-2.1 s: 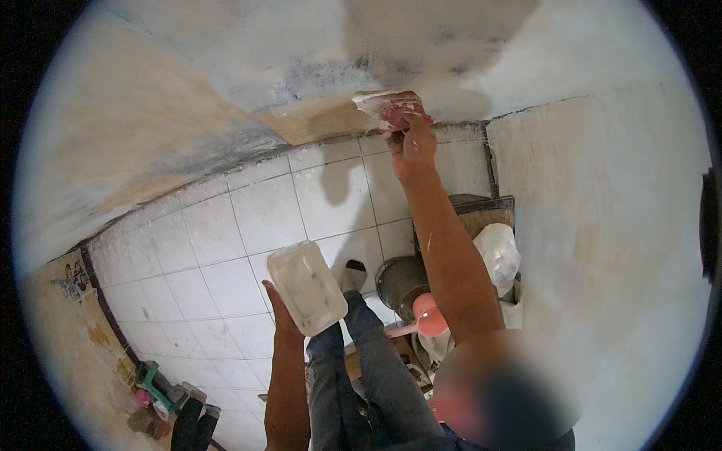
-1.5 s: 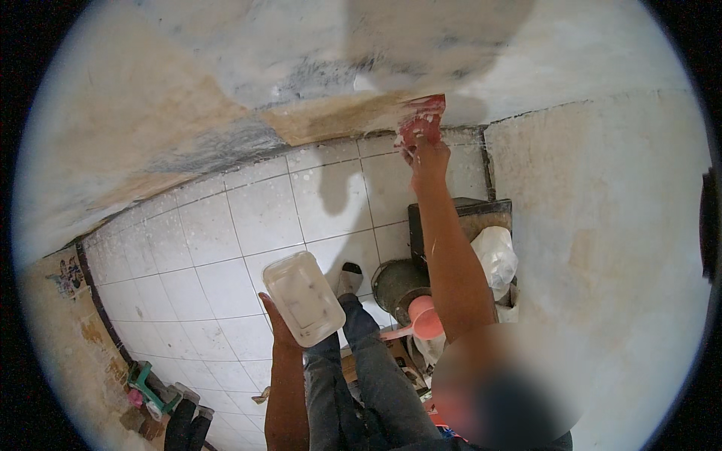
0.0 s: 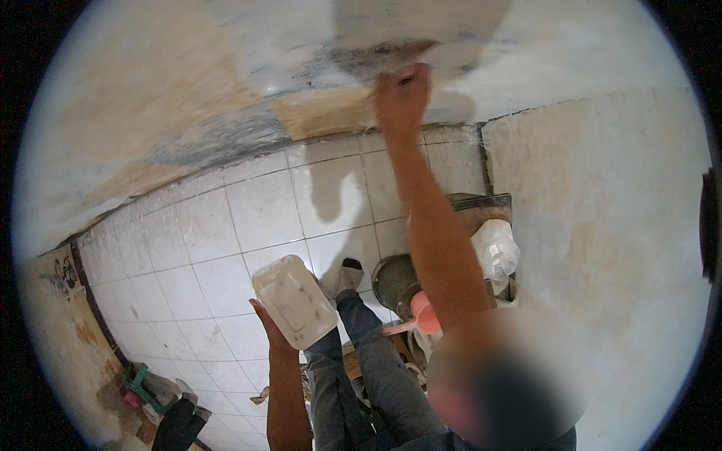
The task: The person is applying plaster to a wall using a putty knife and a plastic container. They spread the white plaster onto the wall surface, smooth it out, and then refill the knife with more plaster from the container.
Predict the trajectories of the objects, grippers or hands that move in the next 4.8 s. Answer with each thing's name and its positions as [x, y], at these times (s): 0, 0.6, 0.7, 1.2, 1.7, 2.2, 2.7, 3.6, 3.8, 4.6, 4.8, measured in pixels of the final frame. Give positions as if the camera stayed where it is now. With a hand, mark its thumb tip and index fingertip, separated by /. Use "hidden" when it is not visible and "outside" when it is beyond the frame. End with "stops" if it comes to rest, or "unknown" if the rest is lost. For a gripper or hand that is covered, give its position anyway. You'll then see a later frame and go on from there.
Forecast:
red putty knife: [406, 60] [264, 109] [339, 126] [339, 109] [403, 108] [284, 125] [353, 75] [404, 115] [398, 72] [378, 125] [361, 73]
clear plastic plaster container: hidden [296, 301] [292, 303] [293, 301] [288, 305] [289, 301] [279, 308] [273, 308] stops
right hand: [386, 72]/[396, 72] [260, 145]/[271, 122] [329, 141]/[338, 132] [326, 117]/[342, 113] [383, 125]/[390, 122] [283, 144]/[290, 133] [337, 90]/[348, 83] [395, 111]/[400, 112] [370, 79]/[381, 77] [359, 147]/[365, 138] [337, 89]/[353, 84]

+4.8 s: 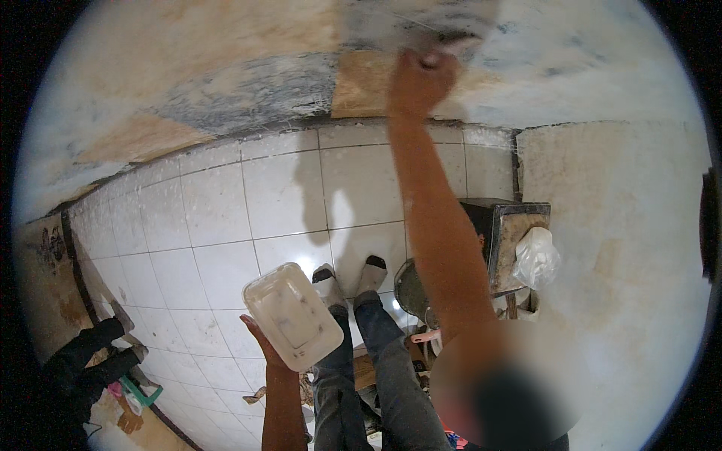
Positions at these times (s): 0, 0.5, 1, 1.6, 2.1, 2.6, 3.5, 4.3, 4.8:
red putty knife: [442, 47] [381, 61] [439, 70] [377, 79] [427, 116] [316, 123] [516, 72] [344, 64] [415, 60]
clear plastic plaster container: [293, 317] [292, 320] [293, 321] [292, 325] [289, 326] [294, 322] [292, 320] [301, 322] [308, 320]
left hand: [238, 318]/[271, 291] [240, 324]/[271, 296] [240, 325]/[271, 296] [237, 331]/[265, 301] [233, 334]/[261, 304] [234, 327]/[266, 294] [229, 328]/[262, 289] [237, 326]/[273, 290] [248, 323]/[280, 288]
right hand: [411, 60]/[430, 58] [361, 84]/[353, 59] [416, 76]/[429, 76] [357, 107]/[361, 89] [412, 126]/[419, 123] [307, 147]/[312, 133] [487, 72]/[493, 74] [340, 80]/[352, 63] [399, 79]/[403, 71]

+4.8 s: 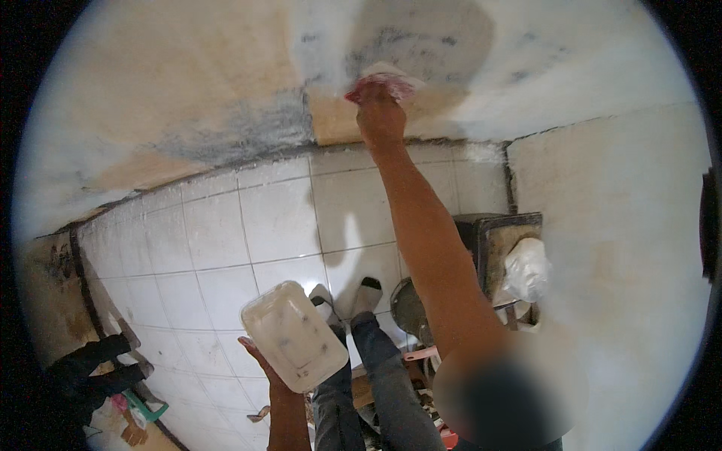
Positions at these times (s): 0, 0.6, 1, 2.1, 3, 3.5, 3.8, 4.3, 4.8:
red putty knife: [382, 85] [431, 83] [378, 150] [462, 133] [472, 74] [401, 73] [274, 140] [404, 60] [378, 1]
clear plastic plaster container: [294, 336] [304, 336] [311, 336] [320, 327] [296, 335] [283, 339] [259, 340] [242, 341] [240, 339]
left hand: [238, 338]/[269, 307] [246, 339]/[278, 306] [249, 344]/[284, 304] [252, 326]/[288, 289] unknown
right hand: [369, 105]/[372, 97] [407, 94]/[416, 97] [364, 152]/[371, 151] [451, 138]/[456, 140] [451, 86]/[456, 91] [366, 89]/[377, 89] [272, 162]/[277, 149] [373, 85]/[380, 85] [335, 54]/[345, 41]

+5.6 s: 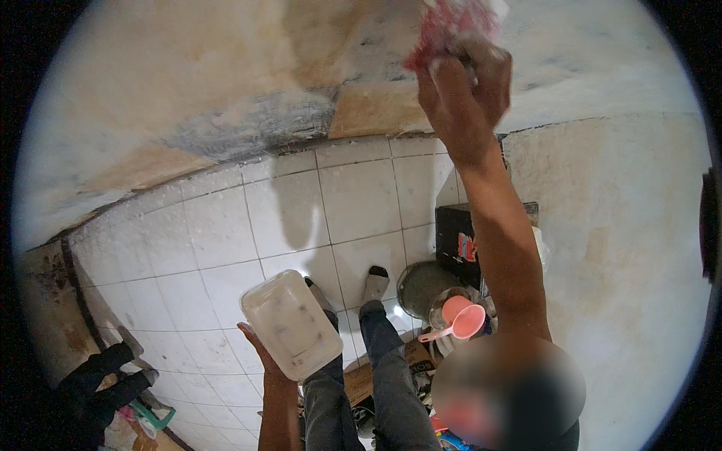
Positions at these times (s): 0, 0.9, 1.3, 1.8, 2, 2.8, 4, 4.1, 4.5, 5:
red putty knife: [457, 23] [449, 80] [496, 68] [389, 139] [388, 128] [404, 147] [466, 109] [438, 101] [355, 154] [298, 133]
clear plastic plaster container: [291, 325] [309, 317] [307, 327] [315, 323] [309, 329] [295, 337] [328, 323] [326, 325] [319, 330] [308, 334]
left hand: [234, 325]/[268, 295] [252, 319]/[285, 289] [252, 328]/[289, 297] [259, 327]/[296, 293] [256, 334]/[290, 301] [250, 340]/[275, 310] [275, 332]/[300, 300] [274, 333]/[299, 302] [268, 338]/[294, 306] [259, 344]/[283, 313]
right hand: [409, 83]/[409, 61] [425, 110]/[426, 95] [466, 101]/[467, 95] [389, 162]/[391, 155] [378, 143]/[383, 144] [411, 154]/[410, 156] [439, 120]/[436, 126] [417, 114]/[419, 117] [352, 151]/[357, 149] [304, 154]/[310, 155]

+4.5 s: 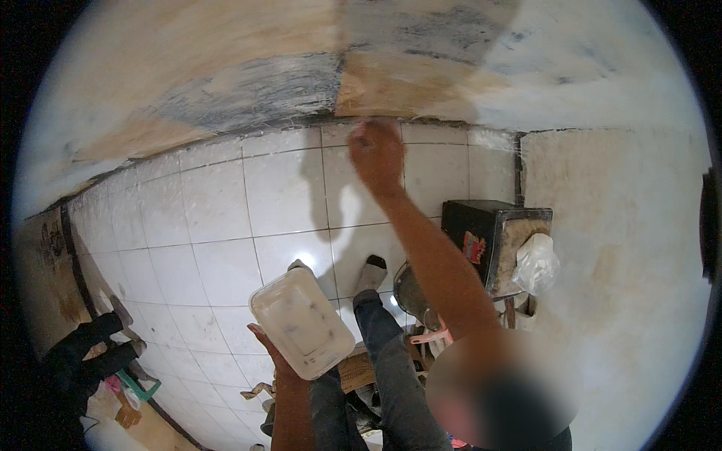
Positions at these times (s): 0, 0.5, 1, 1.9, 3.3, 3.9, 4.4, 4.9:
red putty knife: [361, 133] [299, 105] [293, 105] [440, 291] hidden hidden hidden hidden
clear plastic plaster container: [302, 322] [290, 325] [281, 328] [299, 382] hidden hidden hidden hidden
left hand: [246, 326]/[279, 293] [237, 330]/[267, 299] [228, 332]/[259, 301] [214, 396]/[262, 331] unknown
right hand: [359, 130]/[364, 128] [304, 128]/[311, 130] [302, 129]/[306, 124] [450, 291]/[449, 271] unknown

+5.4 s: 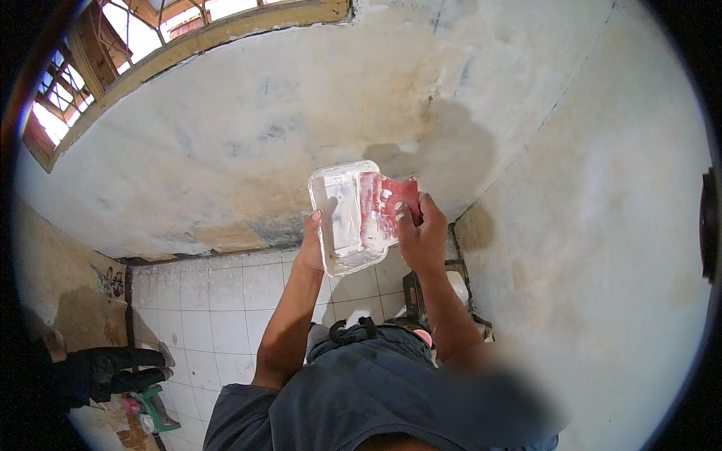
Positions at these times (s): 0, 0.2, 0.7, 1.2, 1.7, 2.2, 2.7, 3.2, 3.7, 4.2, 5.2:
red putty knife: [387, 206] [387, 205] [375, 197] [382, 199] [385, 201] [384, 195] [372, 202] [367, 202] [367, 194] [378, 189] [384, 202]
clear plastic plaster container: [347, 218] [350, 218] [359, 208] [355, 211] [352, 211] [357, 208] [359, 205] [354, 205] [356, 199] [350, 194] [360, 200]
left hand: [316, 209]/[345, 192] [320, 208]/[347, 191] [332, 195]/[356, 183] [328, 196]/[352, 184] [327, 193]/[349, 186] [330, 185]/[354, 180] [320, 174]/[362, 172] [319, 172]/[363, 170] [322, 171]/[360, 167] [314, 171]/[347, 167] [332, 180]/[359, 176]
right hand: [405, 208]/[408, 212] [405, 203]/[411, 210] [397, 193]/[401, 203] [396, 193]/[402, 200] [401, 194]/[407, 203] [398, 190]/[407, 199] [389, 198]/[402, 202] [383, 194]/[398, 197] [379, 190]/[390, 195] [393, 187]/[403, 194] [399, 197]/[399, 203]

